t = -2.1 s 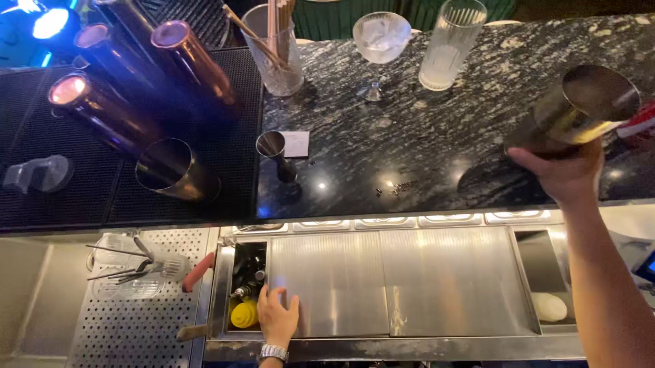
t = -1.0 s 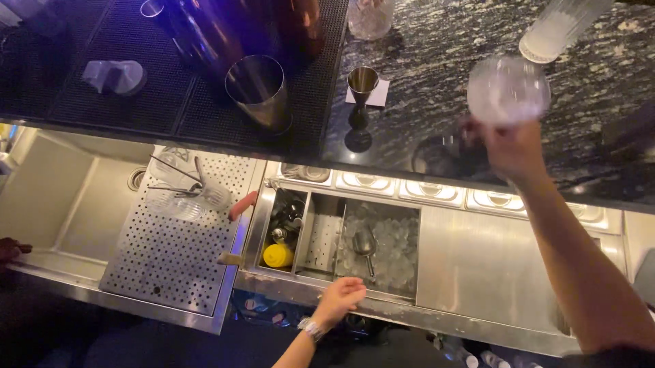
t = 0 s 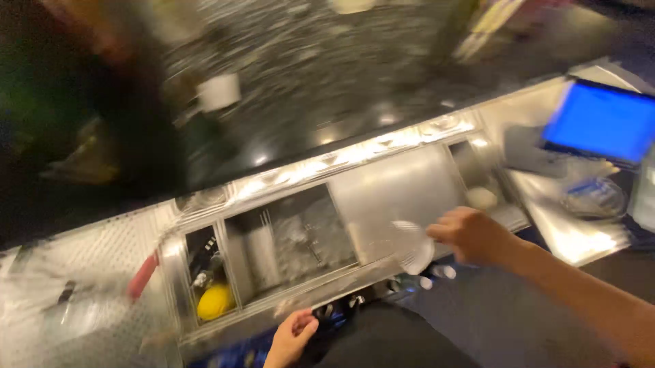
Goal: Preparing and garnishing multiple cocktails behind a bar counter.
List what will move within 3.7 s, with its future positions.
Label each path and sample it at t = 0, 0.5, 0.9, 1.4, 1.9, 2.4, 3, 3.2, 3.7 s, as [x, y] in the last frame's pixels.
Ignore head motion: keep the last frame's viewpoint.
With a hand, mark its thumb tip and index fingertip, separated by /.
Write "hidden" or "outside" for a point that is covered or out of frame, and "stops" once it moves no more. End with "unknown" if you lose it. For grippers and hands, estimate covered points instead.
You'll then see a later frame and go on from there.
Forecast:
large gold shaker tin: [486, 26] [486, 26] [486, 26] [486, 26] [486, 26] [486, 26] [486, 26] [486, 26] [433, 27]
coupe glass: [414, 245] outside [523, 350] [383, 5] outside stops
hawthorne strainer: hidden hidden hidden hidden hidden hidden [494, 207] [565, 166] outside
left hand: [314, 324]/[311, 310] [333, 288]/[333, 278] [335, 298]/[333, 284] [320, 302]/[314, 293] [292, 272]/[291, 272] [248, 186]/[240, 185] [468, 180]/[449, 149] [529, 48]/outside [475, 60]/outside
right hand: [451, 240]/[438, 236] outside outside [374, 37]/[365, 27] [428, 99]/[431, 107] [422, 243]/[416, 237] [514, 190]/[498, 205] [557, 157]/[566, 180] outside

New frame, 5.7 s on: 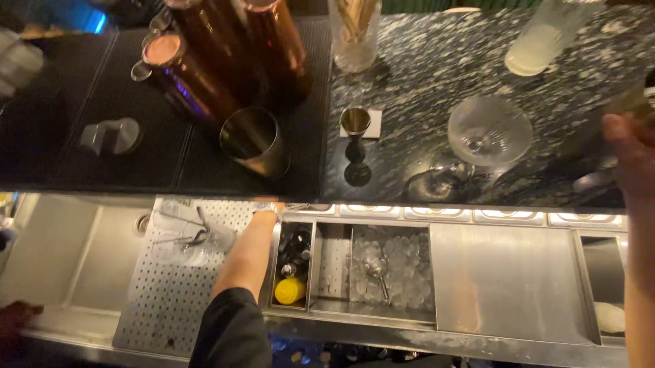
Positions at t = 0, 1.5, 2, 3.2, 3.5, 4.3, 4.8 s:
large gold shaker tin: [629, 128] outside outside outside outside outside outside
hawthorne strainer: hidden [595, 73] [580, 70] [599, 35] [597, 26] [583, 39] [595, 50]
fine mesh strainer: hidden [493, 126] [493, 125] [510, 109] [515, 101] [509, 109] [508, 112]
left hand: [289, 189]/[280, 180] [463, 141]/[441, 139] [462, 145]/[440, 144] [472, 128]/[450, 126] [474, 120]/[453, 119] [473, 125]/[451, 125] [470, 128]/[449, 126]
right hand: [620, 141]/[621, 144] [533, 135]/[614, 48] [526, 133]/[594, 54] [560, 106]/[617, 29] [570, 100]/[613, 10] [578, 100]/[598, 18] [567, 99]/[620, 16]

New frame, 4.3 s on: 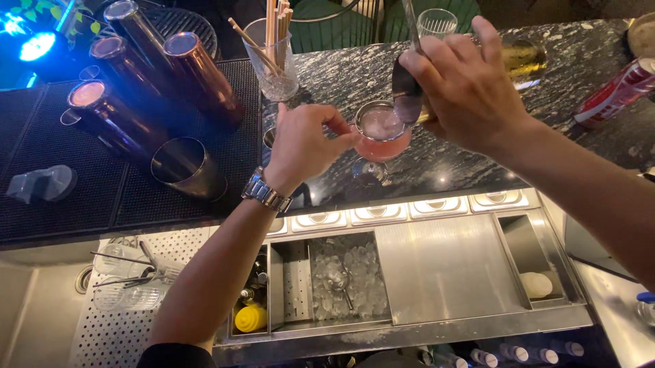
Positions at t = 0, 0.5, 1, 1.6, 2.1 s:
large gold shaker tin: [471, 74] [460, 86] [466, 173] [415, 211] [290, 138]
small metal shaker tin: [187, 169] [187, 169] [187, 169] [187, 169] [218, 161]
hawthorne strainer: [409, 70] [419, 76] [453, 120] [408, 168] [288, 82]
left hand: [360, 137]/[345, 139] [359, 139]/[345, 141] [356, 134]/[341, 129] [354, 135]/[323, 77] [247, 164]/[177, 142]
right hand: [426, 110]/[408, 56] [419, 110]/[420, 54] [443, 172]/[443, 106] [410, 263]/[371, 114] [266, 175]/[291, 69]

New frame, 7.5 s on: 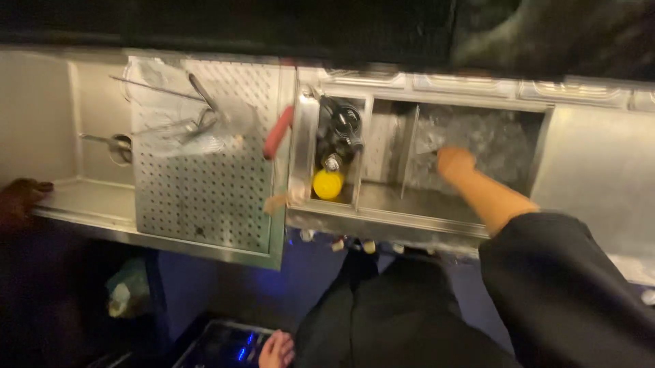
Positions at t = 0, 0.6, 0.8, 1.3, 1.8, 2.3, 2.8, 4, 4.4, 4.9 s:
sliding steel ice bin lid: [599, 174] [599, 174] [599, 174] [599, 174] [599, 174] [599, 174] [599, 174] [599, 174] [599, 174] [599, 160]
metal ice scoop: [430, 155] [426, 171] [419, 183] [415, 159] [474, 189] hidden hidden hidden [644, 224] [415, 156]
left hand: [282, 329]/[283, 325] [286, 330]/[287, 324] [289, 326]/[291, 321] [319, 291]/[319, 281] [493, 194]/[489, 173] unknown
right hand: [444, 160]/[446, 161] [453, 166]/[448, 159] [448, 180]/[448, 178] [439, 166]/[439, 157] [514, 201]/[513, 200] outside unknown

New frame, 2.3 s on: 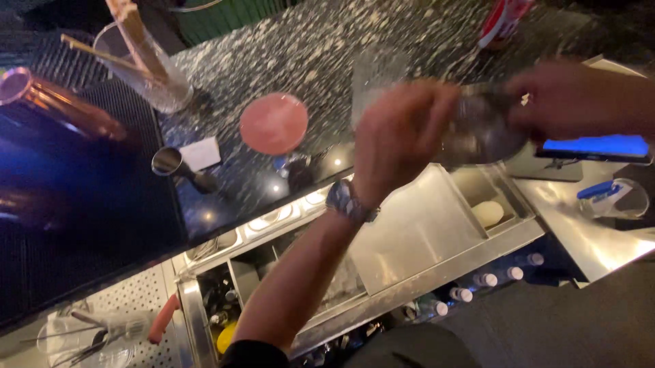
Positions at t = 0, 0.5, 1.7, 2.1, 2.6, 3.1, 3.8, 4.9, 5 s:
sliding steel ice bin lid: [409, 233] [409, 233] [409, 233] [409, 233] [409, 220] [311, 266] [322, 274] stops
metal ice scoop: [479, 125] [467, 45] [466, 42] [395, 239] [301, 278] hidden hidden hidden hidden
red soda can: [504, 22] [504, 22] [504, 22] [504, 22] hidden hidden outside [476, 41] [467, 45]
left hand: [450, 100]/[450, 92] [414, 11]/[420, 23] [401, 39]/[414, 25] [401, 321]/[399, 314] outside/[305, 365] outside/[301, 366] [390, 311]/[381, 296] [472, 58]/[452, 30] [472, 55]/[448, 29]
right hand: [514, 124]/[507, 124] [508, 41]/[526, 44] [528, 43]/[535, 47] [426, 225]/[422, 216] [339, 262]/[352, 250] [266, 320]/[261, 300] [488, 29]/outside [448, 81]/[444, 48] [436, 79]/[436, 53]

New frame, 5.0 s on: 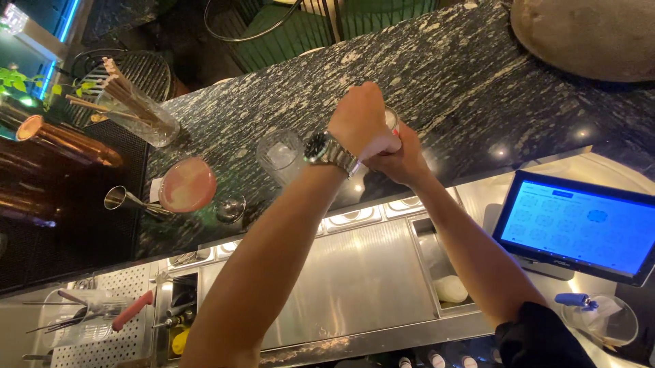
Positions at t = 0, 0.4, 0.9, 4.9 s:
red soda can: [389, 129] [389, 132] [388, 133] [324, 138]
right hand: [360, 155]/[368, 128] [360, 161]/[367, 131] [361, 155]/[369, 130] [339, 154]/[328, 121]

